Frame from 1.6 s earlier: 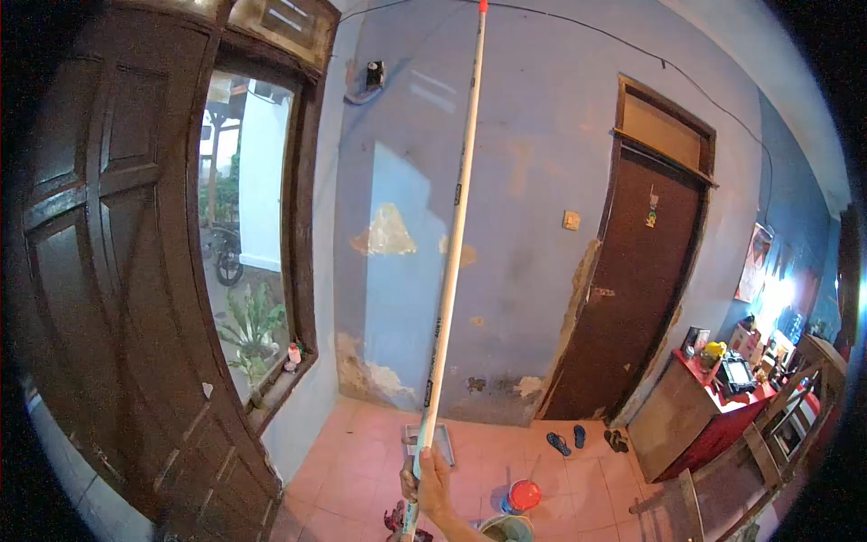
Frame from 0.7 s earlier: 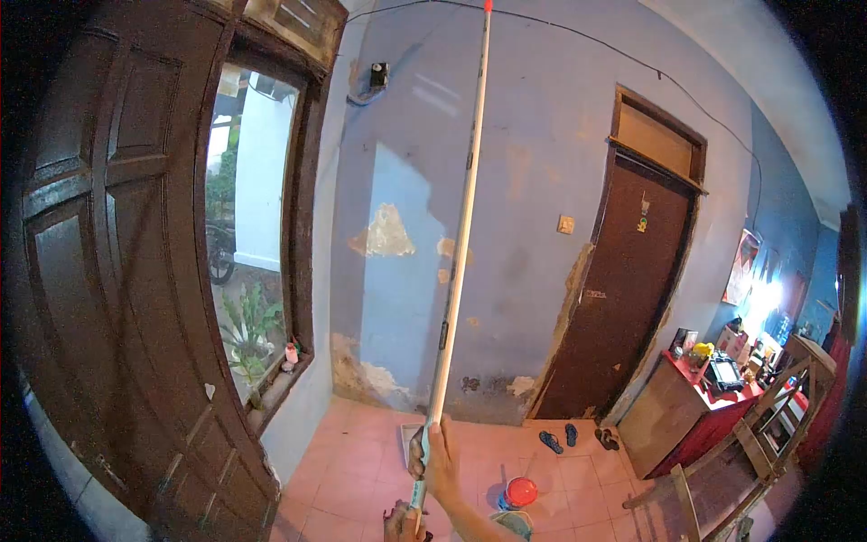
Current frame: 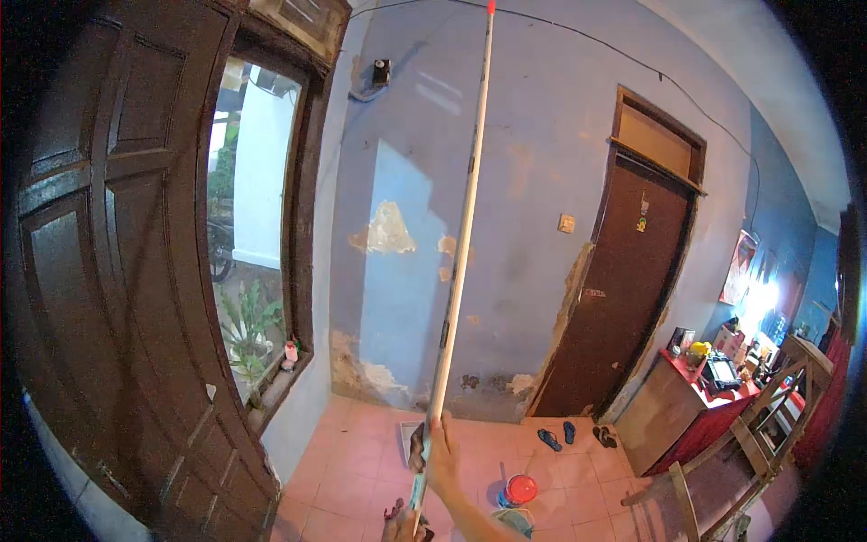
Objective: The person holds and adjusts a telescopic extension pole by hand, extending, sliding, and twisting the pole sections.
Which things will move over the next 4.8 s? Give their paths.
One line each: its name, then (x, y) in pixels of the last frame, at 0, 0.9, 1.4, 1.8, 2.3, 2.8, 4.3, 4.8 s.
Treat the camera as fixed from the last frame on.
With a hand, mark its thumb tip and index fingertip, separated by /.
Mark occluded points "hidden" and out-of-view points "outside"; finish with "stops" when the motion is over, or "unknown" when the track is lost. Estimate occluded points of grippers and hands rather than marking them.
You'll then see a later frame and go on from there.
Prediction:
long white extension pole with red tip: (461, 264) (463, 240) (469, 203) (480, 180) (485, 171) (473, 227) (483, 216) (482, 170)
left hand: (409, 514)/(423, 526) (412, 467)/(426, 480) (428, 413)/(437, 422) (446, 366)/(455, 377) (455, 344)/(466, 362) (438, 444)/(443, 447) (451, 427)/(461, 434) (456, 351)/(471, 362)
right hand: (435, 424)/(422, 417) (435, 405)/(430, 395) (453, 325)/(445, 318) (469, 268)/(459, 269) (474, 250)/(466, 248) (454, 369)/(445, 368) (474, 337)/(463, 341) (477, 246)/(464, 255)

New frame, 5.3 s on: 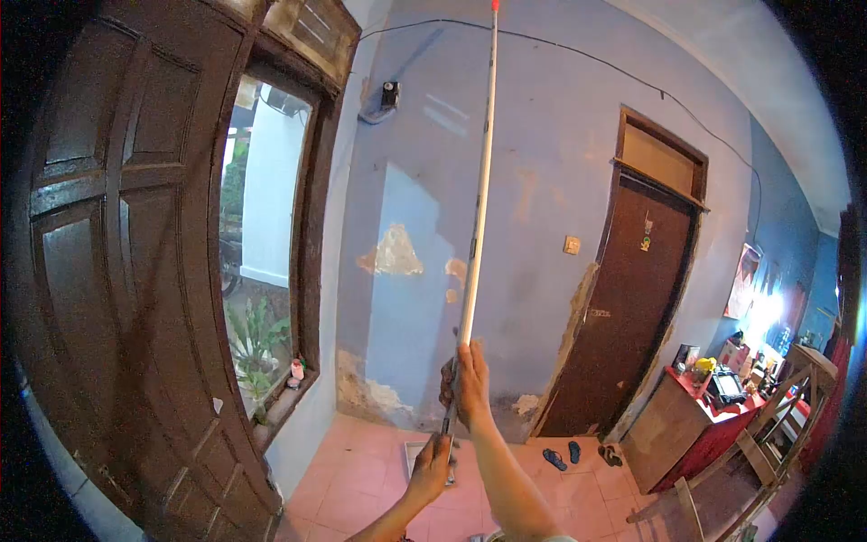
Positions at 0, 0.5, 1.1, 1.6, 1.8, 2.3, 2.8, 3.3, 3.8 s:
long white extension pole with red tip: (478, 237) (467, 281) (482, 289) (492, 297) (499, 287) (517, 253) (530, 214) (541, 197) (526, 237)
left hand: (442, 439)/(452, 447) (427, 518)/(429, 520) (434, 536)/(432, 533) (442, 539)/(436, 529) (457, 529)/(450, 519) (491, 469)/(489, 474) (513, 402)/(512, 418) (530, 371)/(530, 387) (511, 431)/(505, 445)
right hand: (465, 343)/(455, 351) (446, 428)/(438, 437) (447, 475)/(436, 477) (467, 454)/(454, 456) (481, 425)/(470, 437) (510, 346)/(492, 356) (530, 264)/(509, 278) (540, 235)/(519, 249) (525, 306)/(504, 323)

